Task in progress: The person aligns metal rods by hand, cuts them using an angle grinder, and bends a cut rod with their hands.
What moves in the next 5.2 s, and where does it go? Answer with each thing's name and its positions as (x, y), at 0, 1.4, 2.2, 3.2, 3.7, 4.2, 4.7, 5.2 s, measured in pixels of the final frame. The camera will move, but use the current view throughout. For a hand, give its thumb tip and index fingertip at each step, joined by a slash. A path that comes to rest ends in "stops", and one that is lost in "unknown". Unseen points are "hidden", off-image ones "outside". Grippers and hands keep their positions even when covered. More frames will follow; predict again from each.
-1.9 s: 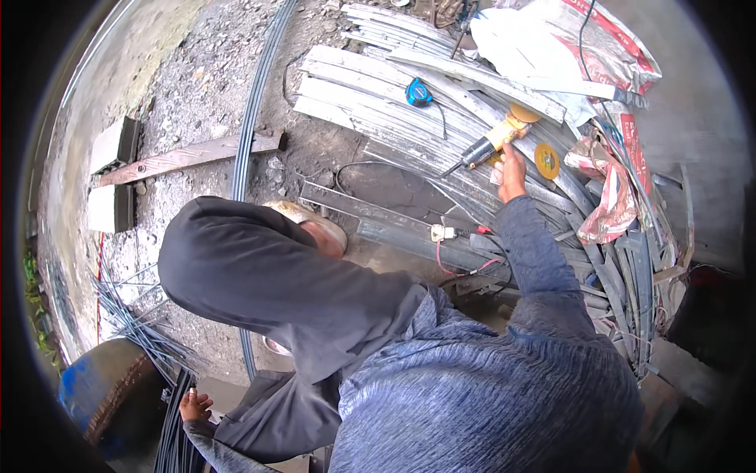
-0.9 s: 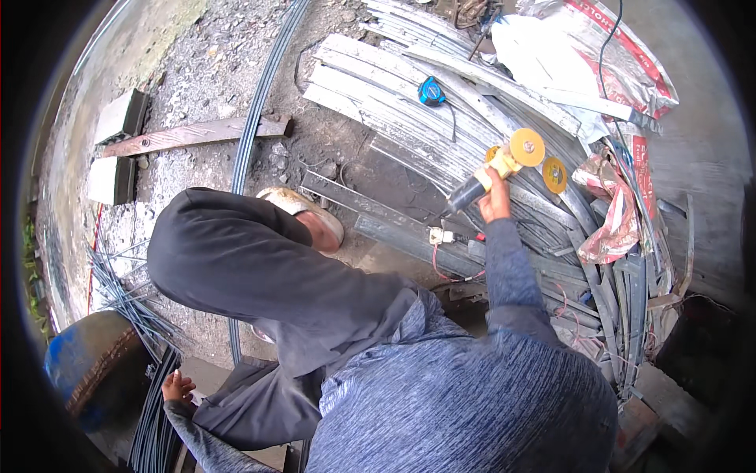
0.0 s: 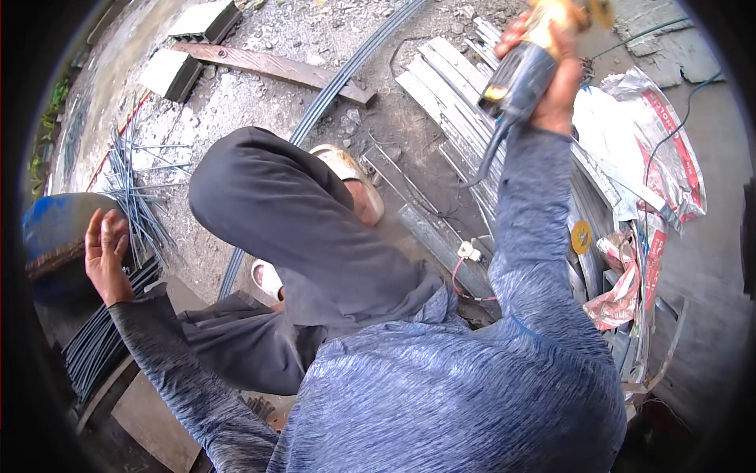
yellow angle grinder: (539, 50) (513, 96) (497, 92) (431, 86) (371, 75) (361, 76) stops
left hand: (103, 222)/(102, 209) (461, 175)/(443, 164) (445, 172)/(430, 165) (236, 168)/(219, 168) (296, 182)/(277, 181) stops
right hand: (564, 27)/(531, 19) (501, 79)/(501, 82) (483, 78)/(484, 79) (420, 106)/(426, 92) (380, 95)/(382, 81) (372, 93)/(374, 79) stops

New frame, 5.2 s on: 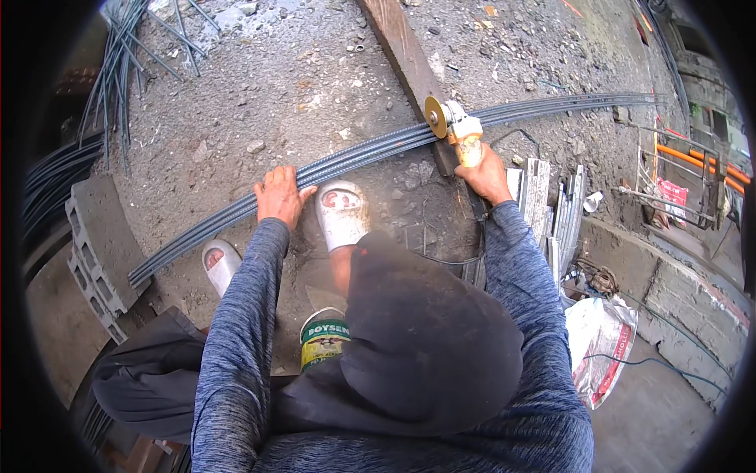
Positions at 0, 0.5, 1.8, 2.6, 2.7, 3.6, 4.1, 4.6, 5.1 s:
yellow angle grinder: (465, 140) (465, 139) (466, 142) (470, 147) (468, 147) (471, 157) (471, 162) (469, 154) (467, 145)
right hand: (459, 169)/(472, 152) (458, 168)/(471, 151) (457, 166)/(467, 149) (461, 172)/(471, 157) (461, 173)/(471, 157) (463, 181)/(473, 166) (463, 188)/(474, 172) (460, 180)/(471, 164) (457, 170)/(468, 155)

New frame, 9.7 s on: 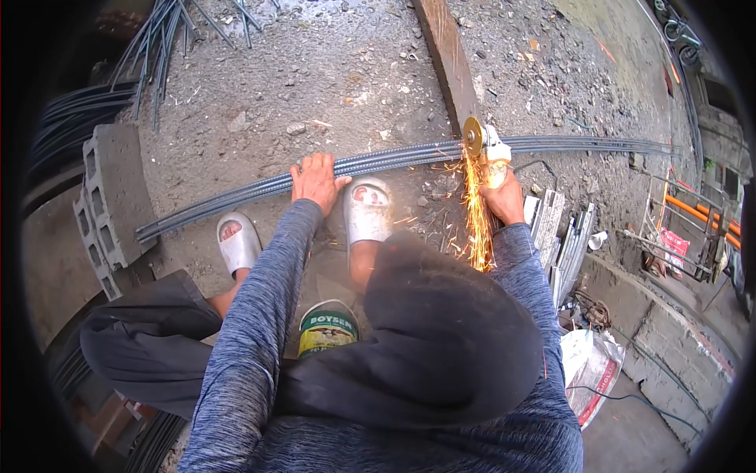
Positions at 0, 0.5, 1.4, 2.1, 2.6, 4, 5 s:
yellow angle grinder: (495, 163) (498, 170) (498, 176) (497, 168) (499, 176) (497, 167) (499, 179)
right hand: (481, 186)/(496, 175) (483, 193)/(495, 180) (486, 200)/(499, 189) (484, 191)/(496, 181) (485, 198)/(497, 187) (483, 190)/(496, 180) (486, 203)/(498, 190)

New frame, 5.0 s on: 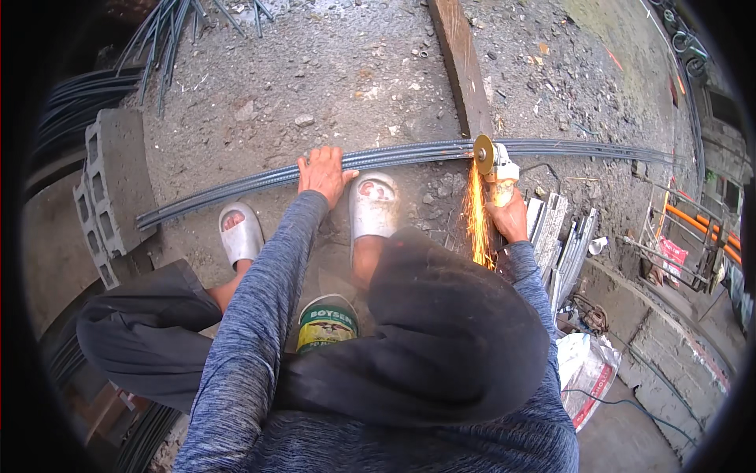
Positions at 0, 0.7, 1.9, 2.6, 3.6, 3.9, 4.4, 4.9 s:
right hand: (489, 203)/(502, 191) (488, 189)/(502, 179) (487, 187)/(502, 179) (489, 194)/(503, 186) (488, 190)/(500, 181) (489, 192)/(501, 183) (489, 199)/(504, 188) (487, 199)/(502, 192)

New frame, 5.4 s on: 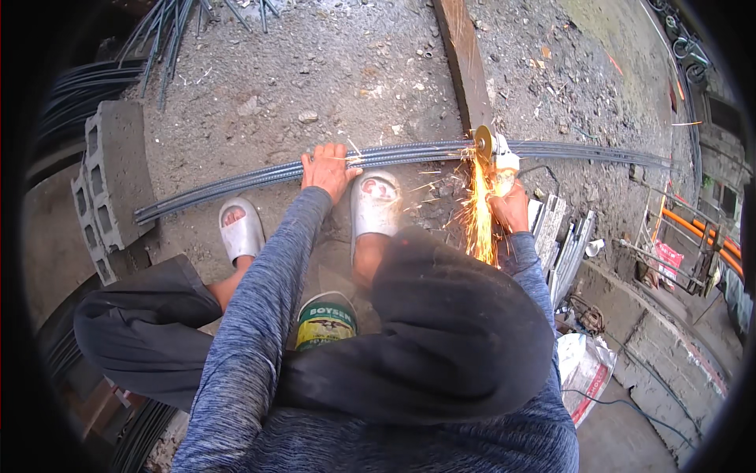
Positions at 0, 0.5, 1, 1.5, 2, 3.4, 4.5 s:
yellow angle grinder: (504, 171) (502, 182) (503, 171) (502, 183) (503, 168) (502, 176) (498, 197)
right hand: (488, 191)/(502, 181) (487, 205)/(501, 194) (488, 192)/(502, 183) (489, 205)/(502, 195) (487, 188)/(501, 181) (489, 199)/(501, 189) (488, 222)/(502, 212)

